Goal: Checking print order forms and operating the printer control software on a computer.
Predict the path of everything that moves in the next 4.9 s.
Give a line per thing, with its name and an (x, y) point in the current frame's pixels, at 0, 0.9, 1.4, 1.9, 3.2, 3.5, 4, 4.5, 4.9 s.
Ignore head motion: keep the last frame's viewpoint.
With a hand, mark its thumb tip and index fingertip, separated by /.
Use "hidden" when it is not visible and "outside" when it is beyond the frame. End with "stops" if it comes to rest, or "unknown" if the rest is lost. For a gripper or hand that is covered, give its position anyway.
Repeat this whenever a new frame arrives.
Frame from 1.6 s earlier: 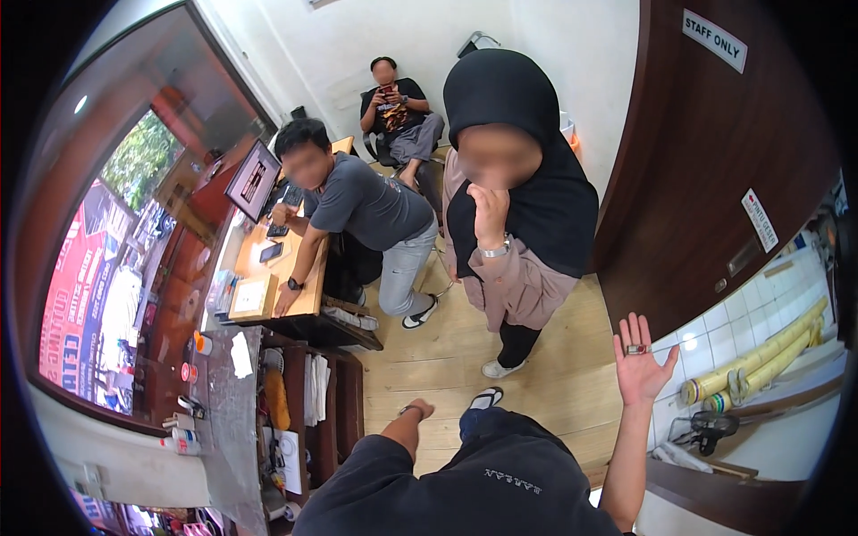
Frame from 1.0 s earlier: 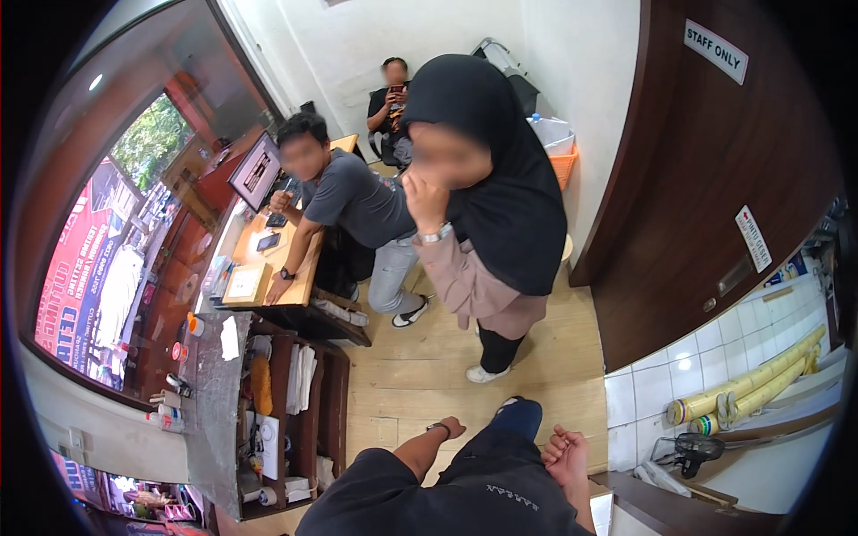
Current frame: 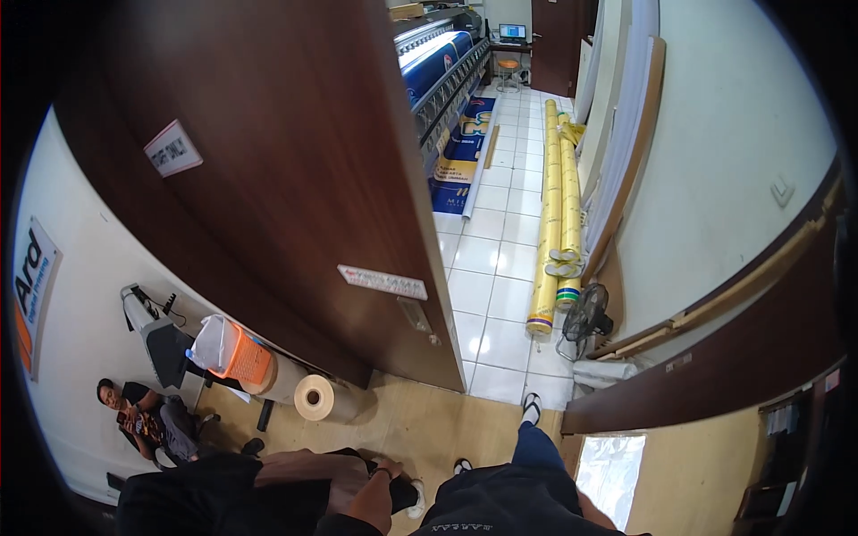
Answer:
left hand: (401, 463)/(397, 468) (487, 344)/(485, 355) (461, 281)/(453, 291) (464, 212)/(456, 222) (553, 93)/(553, 93) (552, 96)/(551, 96) (548, 87)/(545, 90) (530, 73)/(527, 76) (486, 80)/(483, 83)
right hand: (557, 476)/(558, 478) (551, 292)/(548, 297) (577, 288)/(579, 291) (550, 221)/(552, 228) (543, 111)/(543, 116) (542, 100)/(542, 105) (509, 113)/(506, 118) (553, 106)/(553, 108) (544, 76)/(548, 79)

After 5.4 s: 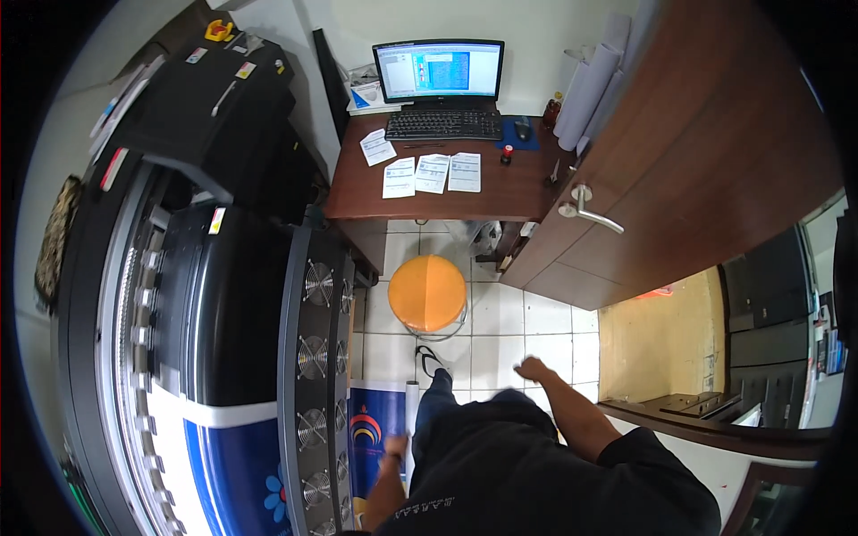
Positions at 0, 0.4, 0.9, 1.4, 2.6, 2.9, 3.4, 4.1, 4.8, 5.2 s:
white and blue order form: (465, 172) (465, 172) (465, 172) (471, 177) (476, 184) (479, 184) (481, 182) (541, 182) (475, 271) (460, 276)
left hand: (409, 434)/(403, 441) (366, 246)/(361, 259) (436, 188)/(435, 186) (462, 172)/(465, 163) (468, 173)/(473, 163) (467, 164)/(471, 161) (471, 164)/(475, 160) (551, 172)/(568, 167) (505, 284)/(557, 278) (492, 286)/(544, 286)
right hand: (510, 364)/(523, 371) (512, 322)/(518, 333) (465, 203)/(483, 202) (474, 208)/(485, 197) (471, 211)/(480, 196) (470, 204)/(478, 192) (475, 202)/(482, 200) (456, 234)/(481, 221) stops

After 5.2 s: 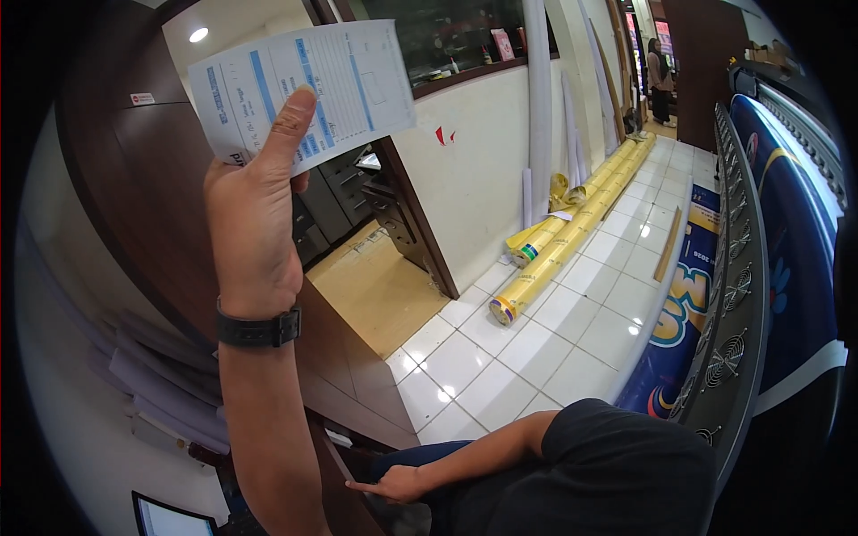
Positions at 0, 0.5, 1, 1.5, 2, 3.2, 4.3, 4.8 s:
white and blue order form: (303, 94) (308, 102) (331, 102) (262, 432) (307, 528) stops
order form with red stamp: outside outside outside outside outside outside (309, 477) outside
dark brown wooden door with lever handle: (154, 228) (154, 228) (154, 228) (154, 228) (154, 228) (275, 297) (238, 286) (230, 306)
left hand: (309, 102)/(298, 105) (301, 110)/(293, 113) (297, 119)/(292, 128) (262, 436)/(249, 427) outside outside (266, 475)/(251, 447) outside
right hand: (390, 499)/(349, 481) (388, 498)/(348, 478) (388, 497)/(348, 479) (399, 497)/(359, 474) (297, 395)/(284, 360) (337, 288)/(335, 272) (309, 342)/(297, 310) outside

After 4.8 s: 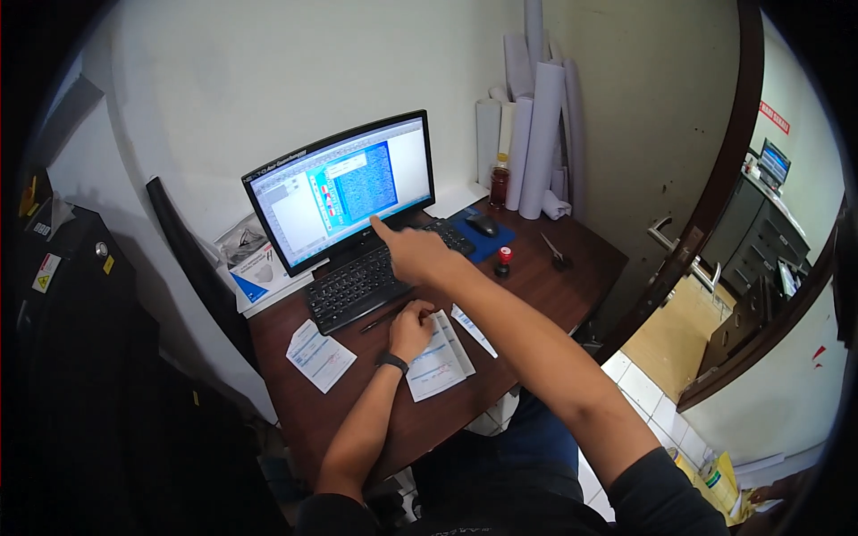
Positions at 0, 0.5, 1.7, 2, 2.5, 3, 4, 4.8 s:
white and blue order form: (459, 348) (459, 348) (444, 350) (439, 352) (440, 349) (441, 345) stops
order form with red stamp: (433, 362) (430, 360) (393, 371) stops
left hand: (424, 317)/(428, 307) (427, 319)/(429, 310) (409, 333)/(403, 326) (412, 342)/(402, 331) (413, 339)/(402, 329) (418, 333)/(401, 328) (419, 330)/(399, 328) (501, 348)/(499, 323)
right hand: (402, 261)/(377, 215) (388, 238)/(365, 198) (452, 392)/(450, 380) (452, 391)/(451, 386) (453, 393)/(453, 390) (454, 393)/(454, 389) (458, 393)/(457, 385) (586, 339)/(580, 344)

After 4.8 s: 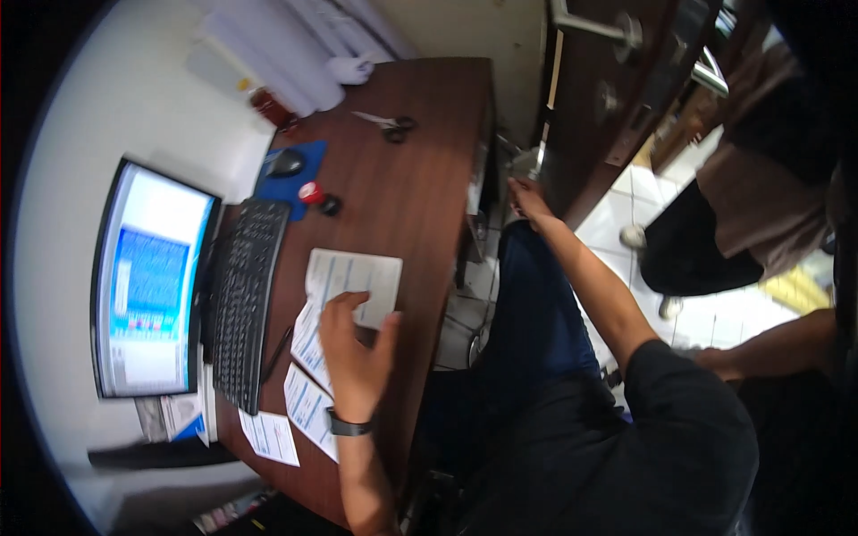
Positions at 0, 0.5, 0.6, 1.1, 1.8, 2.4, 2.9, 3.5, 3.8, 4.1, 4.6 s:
left hand: (390, 319)/(364, 295) (458, 304)/(447, 251) (449, 307)/(436, 257) (419, 332)/(383, 279) (405, 330)/(374, 282) (441, 309)/(437, 280) (454, 354)/(462, 300) outside outside (264, 388)/(258, 386) (269, 386)/(251, 389)
right hand: (507, 180)/(505, 187) (482, 190)/(486, 194) (471, 186)/(472, 191) (445, 178)/(443, 174) (436, 175)/(437, 174) (437, 185)/(431, 191) (479, 90)/(476, 109) (272, 161)/(265, 145) (284, 175)/(275, 163) (288, 172)/(278, 162) (290, 168)/(280, 158)

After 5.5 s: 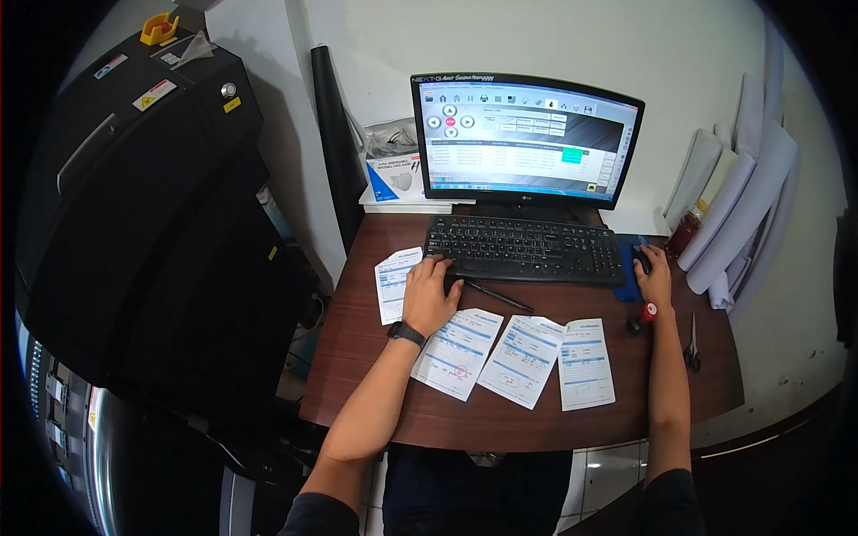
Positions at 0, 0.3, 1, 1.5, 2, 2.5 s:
order form with red stamp: (457, 355) (457, 355) (457, 355) (457, 355) (464, 346) (479, 336)
left hand: (458, 282)/(449, 261) (458, 283)/(449, 262) (455, 282)/(446, 260) (463, 291)/(449, 261) (476, 305)/(451, 256) (478, 290)/(458, 251)

